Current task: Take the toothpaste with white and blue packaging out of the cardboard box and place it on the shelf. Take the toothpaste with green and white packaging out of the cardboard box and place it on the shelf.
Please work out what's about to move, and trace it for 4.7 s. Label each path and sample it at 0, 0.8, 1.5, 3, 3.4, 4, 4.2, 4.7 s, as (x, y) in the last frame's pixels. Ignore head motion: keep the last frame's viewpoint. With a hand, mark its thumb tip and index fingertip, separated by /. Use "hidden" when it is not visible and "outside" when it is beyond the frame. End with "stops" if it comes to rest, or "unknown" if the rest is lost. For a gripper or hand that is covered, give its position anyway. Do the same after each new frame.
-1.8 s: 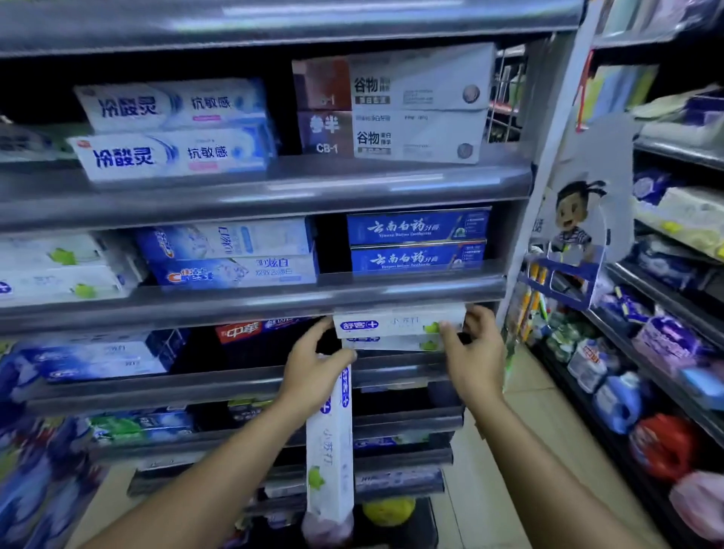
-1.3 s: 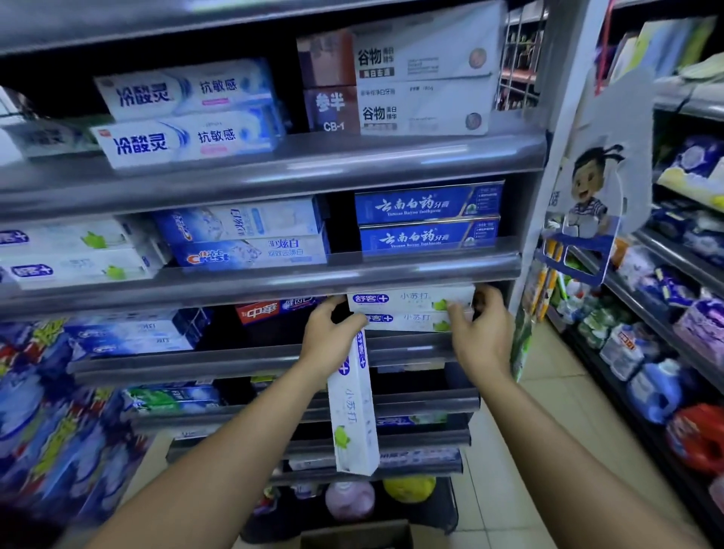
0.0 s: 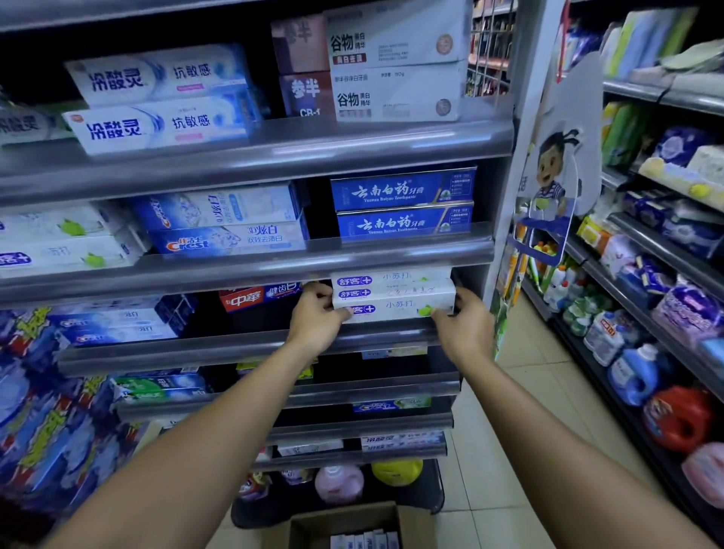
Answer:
green and white toothpaste box: hidden hidden outside outside outside outside outside (340, 406)
green and white toothpaste box: hidden hidden outside outside outside (356, 548) (347, 544) (216, 390)
left hand: (351, 314)/(335, 298) (326, 504)/(317, 472) outside outside unknown
right hand: (440, 310)/(440, 294) (405, 484)/(404, 479) outside outside unknown

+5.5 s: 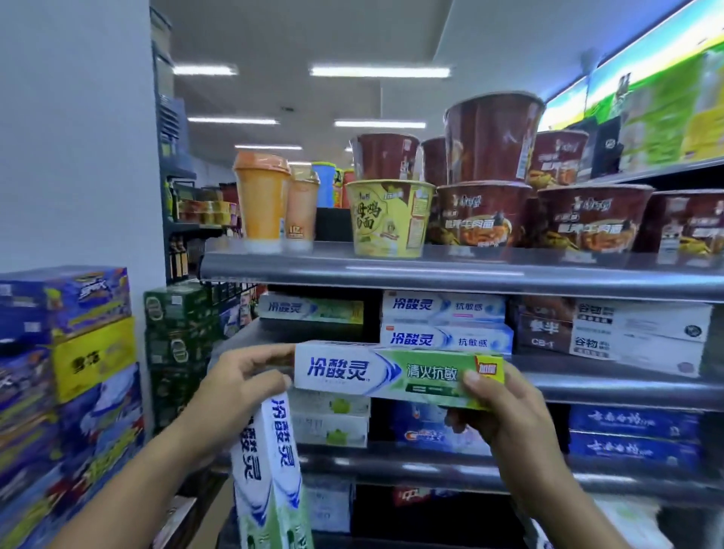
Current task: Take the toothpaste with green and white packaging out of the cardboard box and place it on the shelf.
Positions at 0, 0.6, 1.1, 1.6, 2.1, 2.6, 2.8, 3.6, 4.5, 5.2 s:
green and white toothpaste box: (398, 375) (296, 323) (285, 337) (289, 339) (292, 340) (291, 331) (289, 331) hidden hidden hidden
green and white toothpaste box: (271, 481) (232, 439) (239, 417) (280, 350) (298, 306) (296, 301) (294, 300) hidden hidden hidden
left hand: (288, 382)/(315, 350) (224, 329)/(238, 306) (200, 323)/(202, 322) (186, 299)/(190, 329) (242, 315)/(228, 289) (245, 306)/(227, 306) (233, 306)/(221, 308) outside outside outside
right hand: (462, 379)/(454, 380) (339, 323)/(352, 309) (341, 342)/(350, 331) (343, 373)/(359, 345) (354, 311)/(357, 316) (352, 318)/(360, 336) (353, 319)/(360, 336) outside outside outside

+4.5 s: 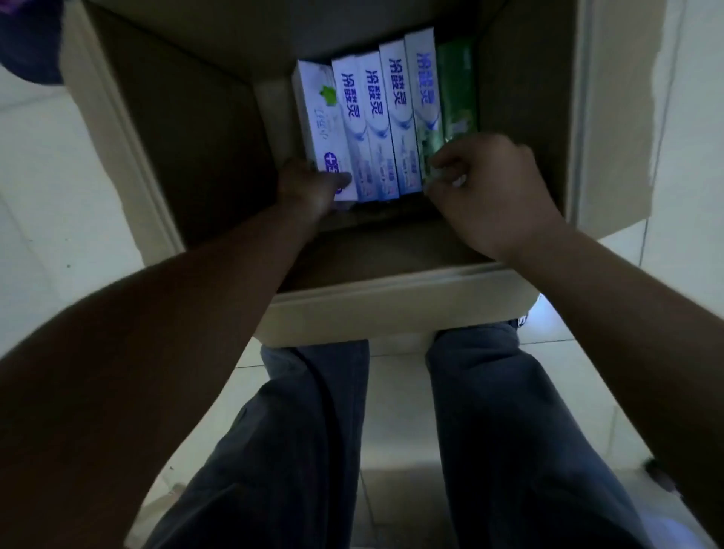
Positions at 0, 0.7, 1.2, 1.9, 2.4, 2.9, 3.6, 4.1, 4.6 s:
white toothpaste box with purple logo and green leaf: (326, 130) (482, 166) (530, 164) hidden hidden hidden hidden hidden hidden
left hand: (352, 183)/(332, 172) (354, 173)/(362, 175) (381, 170)/(360, 164) unknown
right hand: (432, 182)/(428, 163) (519, 174)/(551, 117) (550, 181)/(603, 128) unknown

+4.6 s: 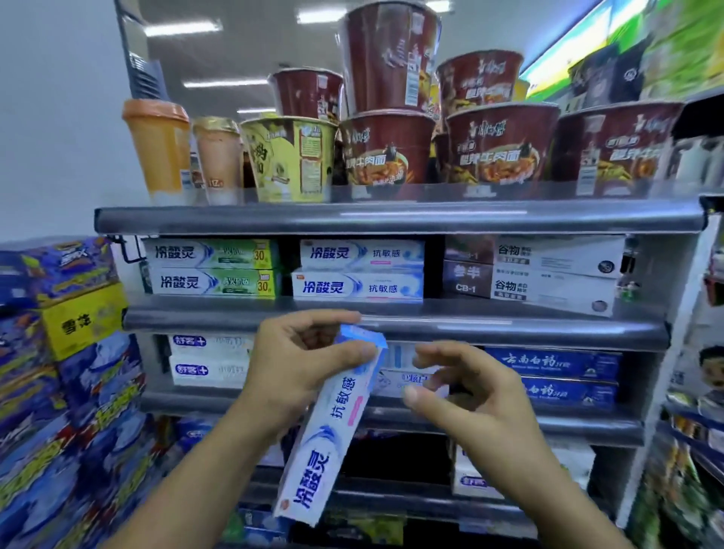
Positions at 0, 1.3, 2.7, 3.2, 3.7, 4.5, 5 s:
white and blue toothpaste box: (330, 424) (362, 259) hidden hidden hidden hidden hidden
left hand: (375, 353)/(359, 318) (310, 256)/(298, 262) outside unknown
right hand: (409, 400)/(417, 354) (406, 258)/(421, 265) outside outside outside outside outside

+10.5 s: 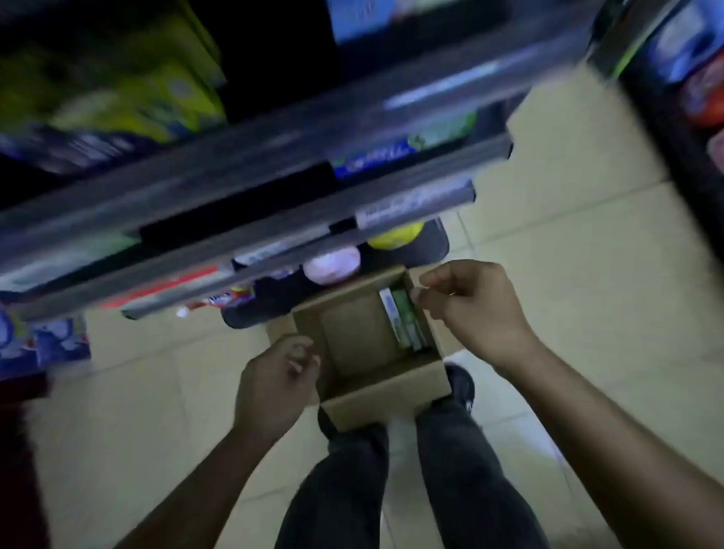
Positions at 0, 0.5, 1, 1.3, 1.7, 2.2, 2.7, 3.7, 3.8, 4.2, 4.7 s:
green and white toothpaste box: (395, 318) (395, 318) (396, 325) (398, 329) (422, 325) (424, 325) (426, 325) hidden hidden hidden hidden
green and white toothpaste box: (411, 319) (411, 319) (411, 319) (411, 319) (411, 319) (399, 318) (387, 317) hidden hidden hidden hidden
right hand: (415, 296)/(420, 296) (403, 349)/(406, 345) (410, 347)/(409, 334) (397, 373)/(397, 339) (422, 361)/(425, 337) unknown

